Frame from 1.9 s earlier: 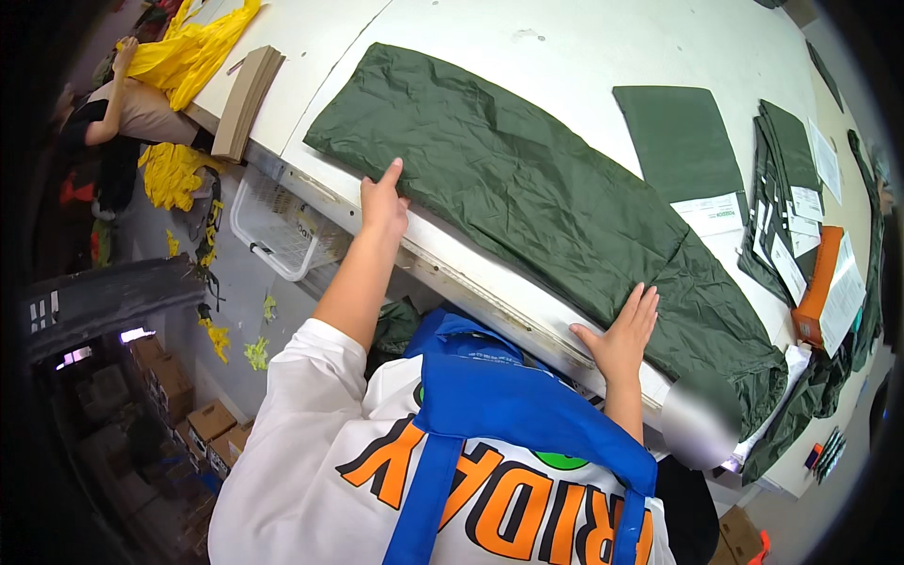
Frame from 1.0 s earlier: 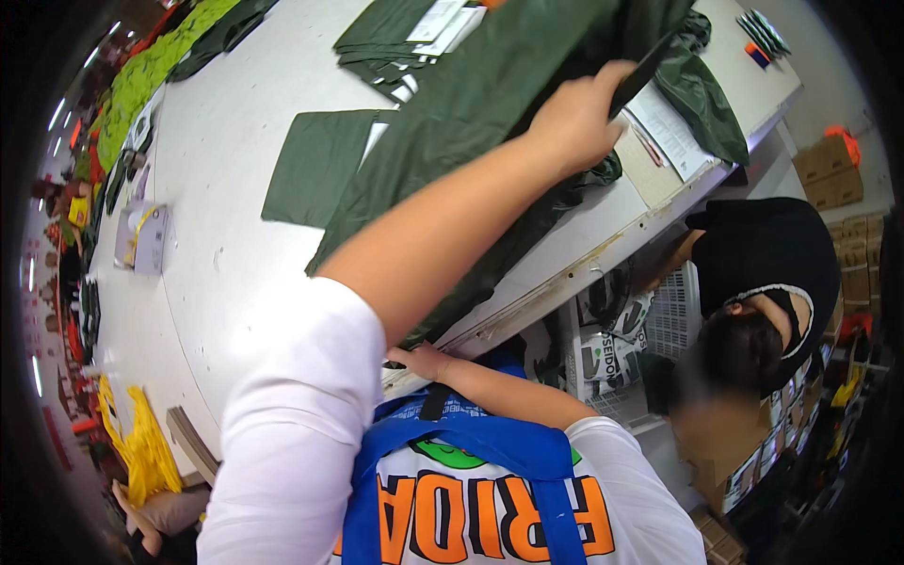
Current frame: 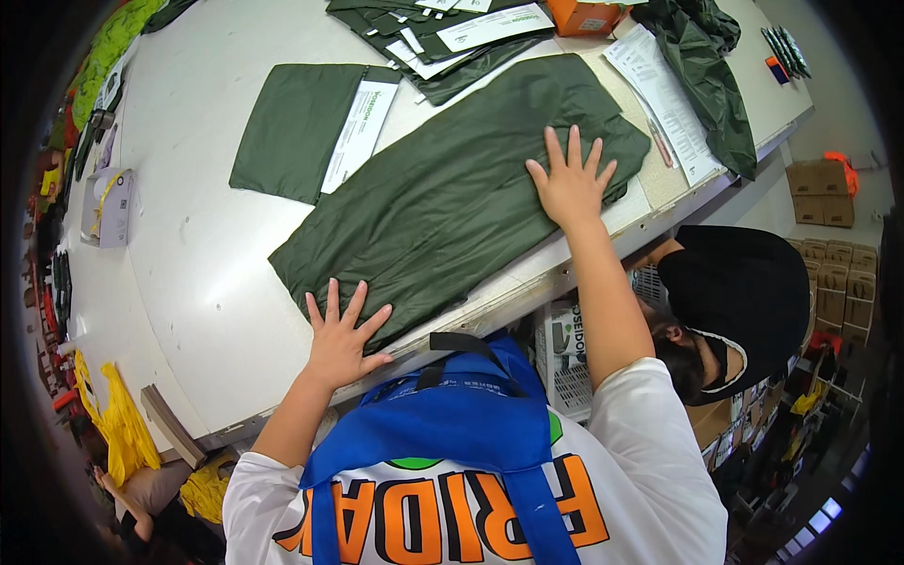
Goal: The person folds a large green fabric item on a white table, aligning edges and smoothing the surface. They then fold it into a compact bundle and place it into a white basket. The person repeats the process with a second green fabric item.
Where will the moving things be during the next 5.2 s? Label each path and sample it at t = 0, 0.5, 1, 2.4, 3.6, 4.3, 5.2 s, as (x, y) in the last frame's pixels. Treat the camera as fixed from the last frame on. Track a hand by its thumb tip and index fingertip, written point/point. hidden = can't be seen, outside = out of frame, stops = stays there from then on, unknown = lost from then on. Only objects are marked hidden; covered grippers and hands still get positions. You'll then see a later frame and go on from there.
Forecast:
dark green rain garment: (459, 198) (476, 199) (512, 183) (541, 185) (552, 166) (557, 170) (515, 183)
red-handled thread snips: (662, 148) (662, 148) (662, 148) (651, 141) (596, 104) (600, 112) (668, 146)
left hand: (394, 359)/(390, 310) (425, 150)/(410, 107) (516, 92)/(509, 83) (588, 117)/(581, 101) (589, 90)/(588, 92) (593, 95)/(591, 96) (519, 92)/(507, 87)
right hand: (532, 162)/(553, 131) (606, 187)/(601, 192) (615, 183)/(617, 177) (654, 152)/(658, 147) (601, 111)/(608, 100) (607, 116)/(611, 106) (607, 189)/(602, 191)

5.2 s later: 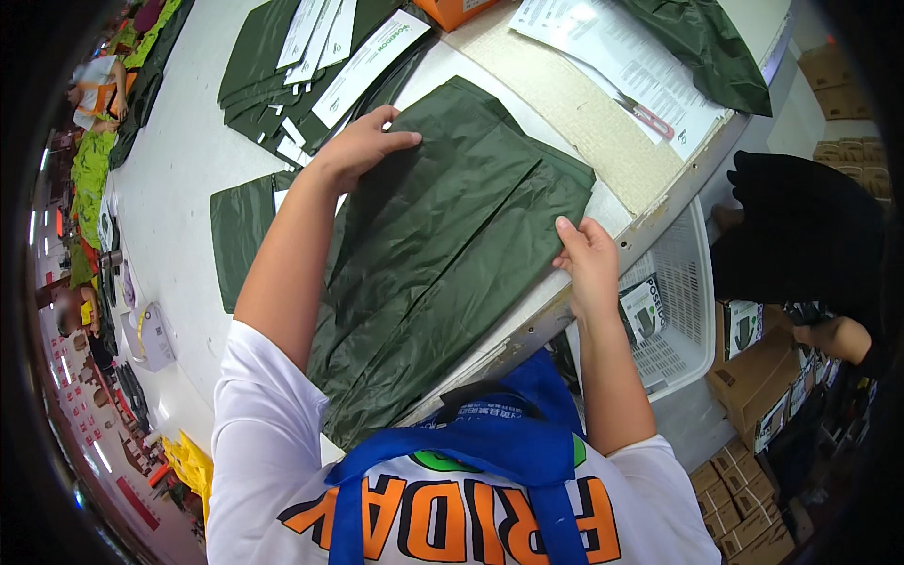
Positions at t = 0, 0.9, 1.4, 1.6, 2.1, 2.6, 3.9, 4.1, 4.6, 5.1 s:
dark green rain garment: (445, 254) (410, 291) (408, 288) (422, 273) (430, 261) (396, 304) (376, 305) (410, 267) (377, 291) (333, 328)
left hand: (416, 138)/(408, 131) (318, 236)/(342, 206) (292, 244)/(295, 187) (293, 202)/(284, 112) (401, 165)/(429, 127) (293, 200)/(308, 178) (350, 428)/(331, 402) (340, 422)/(316, 398) (335, 329)/(302, 301) (251, 401)/(238, 349)
right hand: (564, 219)/(565, 215) (543, 311)/(542, 285) (560, 289)/(507, 241) (518, 301)/(556, 226) (526, 258)/(555, 213) (514, 329)/(516, 311) (507, 120)/(525, 128) (508, 114)/(529, 95) (446, 152)/(432, 114) (367, 274)/(364, 246)

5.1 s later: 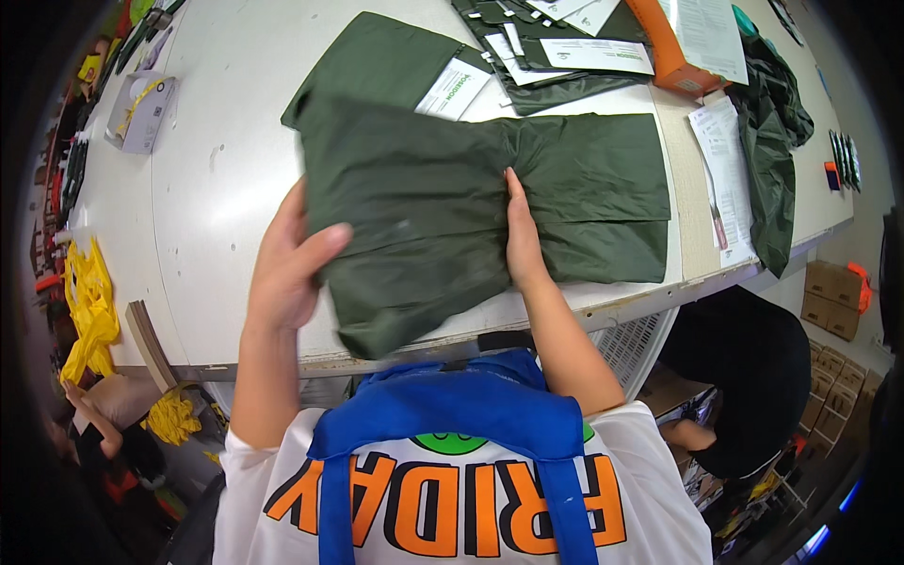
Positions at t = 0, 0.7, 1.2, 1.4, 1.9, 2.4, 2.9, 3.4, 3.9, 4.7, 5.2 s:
dark green rain garment: (480, 212) (591, 185) (559, 173) (528, 189) (474, 226) (462, 243) (425, 249) (440, 243) (413, 334) (439, 300) (457, 254)
green pouch with white label: (388, 68) (388, 68) (388, 68) (388, 68) (388, 68) (388, 68) (388, 68) (388, 68) (388, 68) (326, 204) (286, 219)
left hand: (350, 227)/(341, 162) (525, 211)/(491, 164) (400, 183)/(504, 186) (440, 245)/(511, 220) (426, 280)/(449, 268) (417, 288)/(443, 289) (446, 294)/(445, 282) (431, 329)/(437, 292) (376, 281)/(386, 260) (347, 278)/(355, 255) (361, 291)/(362, 263)
right hand: (525, 190)/(510, 166) (661, 282)/(650, 287) (652, 197)/(621, 193) (602, 223)/(574, 208) (610, 185)/(585, 190) (552, 227)/(538, 224) (471, 295)/(480, 237) (503, 302)/(491, 233) (495, 389)/(475, 312) (532, 330)/(491, 268) (480, 288)/(484, 221)

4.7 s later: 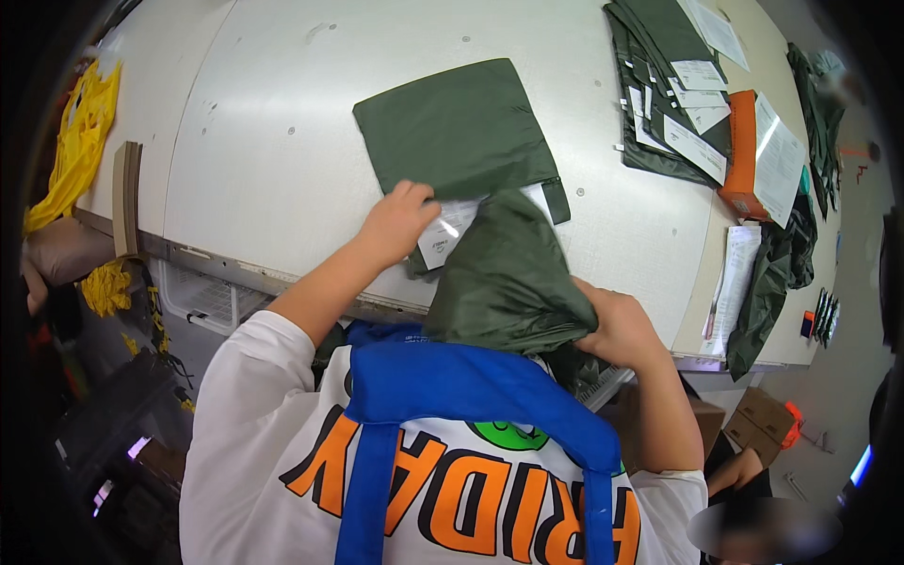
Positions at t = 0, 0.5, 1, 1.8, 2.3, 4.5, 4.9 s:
dark green rain garment: (508, 282) (540, 250) (513, 255) (522, 300) (518, 270) (478, 291) (475, 291)
green pouch with white label: (455, 141) (460, 131) (411, 132) (474, 162) (552, 129) (513, 187) (511, 191)
left hand: (418, 219)/(439, 202) (465, 241)/(495, 218) (503, 188)/(504, 179) (529, 246)/(542, 244) (475, 239)/(488, 188) (453, 277)/(464, 239) (448, 271)/(448, 231)
right hand: (580, 341)/(570, 277) (548, 288)/(577, 235) (521, 293)/(551, 228) (538, 279)/(568, 244) (546, 253)/(569, 219) (479, 196)/(492, 163) (519, 229)/(533, 198)

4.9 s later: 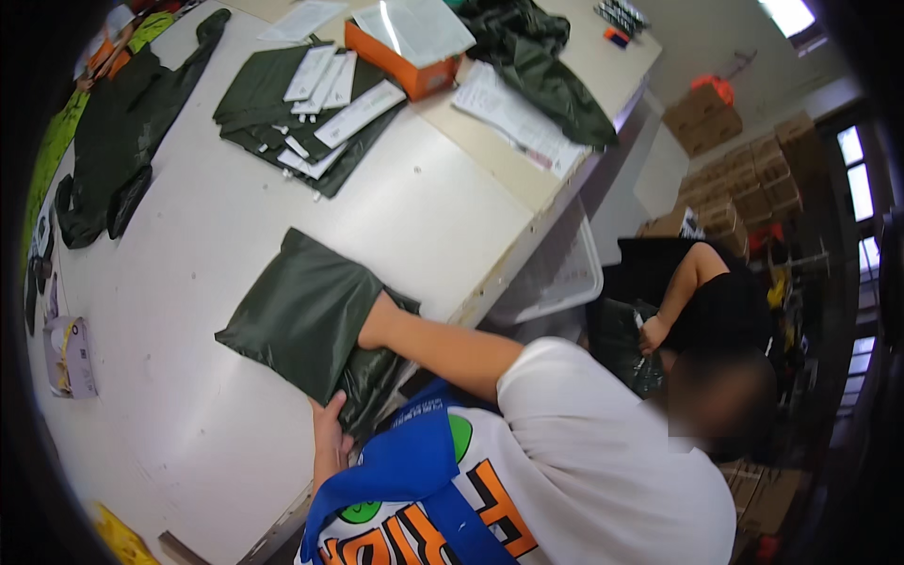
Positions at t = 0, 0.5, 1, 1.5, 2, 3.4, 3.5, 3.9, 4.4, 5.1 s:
dark green rain garment: (367, 381) (380, 393) (316, 369) (314, 361) (345, 364) (368, 368) (370, 370) (377, 373) (370, 352) (375, 377)
green pouch with white label: (304, 314) (314, 339) (333, 276) (385, 335) (399, 358) (411, 353) (411, 354) (424, 334) (407, 311) (412, 350)
left hand: (339, 395)/(319, 373) (342, 431)/(320, 405) (244, 392)/(274, 365) (314, 364)/(297, 355) (344, 372)/(330, 360) (349, 360)/(347, 355) (344, 360)/(343, 351) (361, 346)/(370, 336) (362, 342)/(355, 334) (315, 355)/(304, 352)
right hand: (330, 325)/(314, 300) (376, 351)/(383, 317) (375, 350)/(391, 319) (303, 326)/(305, 290) (325, 340)/(314, 302) (359, 342)/(337, 312) (359, 344)/(339, 317) (362, 332)/(351, 312) (351, 310)/(338, 294) (342, 322)/(333, 314)

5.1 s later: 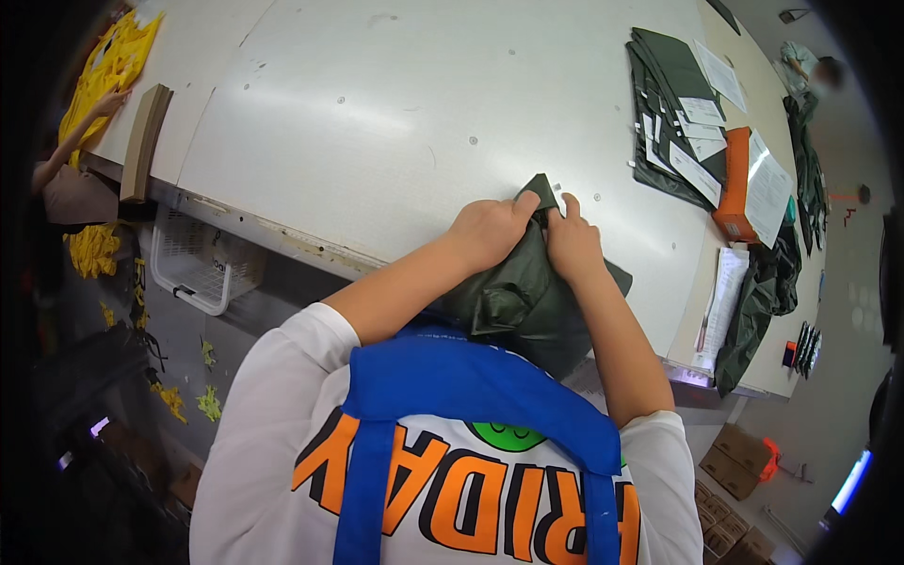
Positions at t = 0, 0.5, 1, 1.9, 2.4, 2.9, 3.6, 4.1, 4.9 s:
dark green rain garment: (511, 282) (503, 284) (504, 254) (540, 232) (536, 226) (522, 222) (523, 220) hidden hidden
green pouch with white label: (558, 311) (548, 292) (573, 253) (582, 254) (577, 255) (564, 245) (566, 249) (574, 251) (558, 254)
left hand: (519, 215)/(520, 203) (476, 235)/(471, 226) (497, 214)/(498, 214) (491, 251)/(499, 244) (486, 262)/(502, 246) (489, 247)/(487, 225) (483, 255)/(483, 229) (527, 240)/(523, 231) (506, 227)/(506, 217)
right hand: (548, 230)/(552, 218) (543, 221)/(558, 220) (502, 279)/(511, 245) (549, 257)/(555, 234) (544, 256)/(554, 229) (511, 269)/(509, 248) (493, 267)/(496, 246) (500, 261)/(522, 216) (484, 292)/(482, 286)

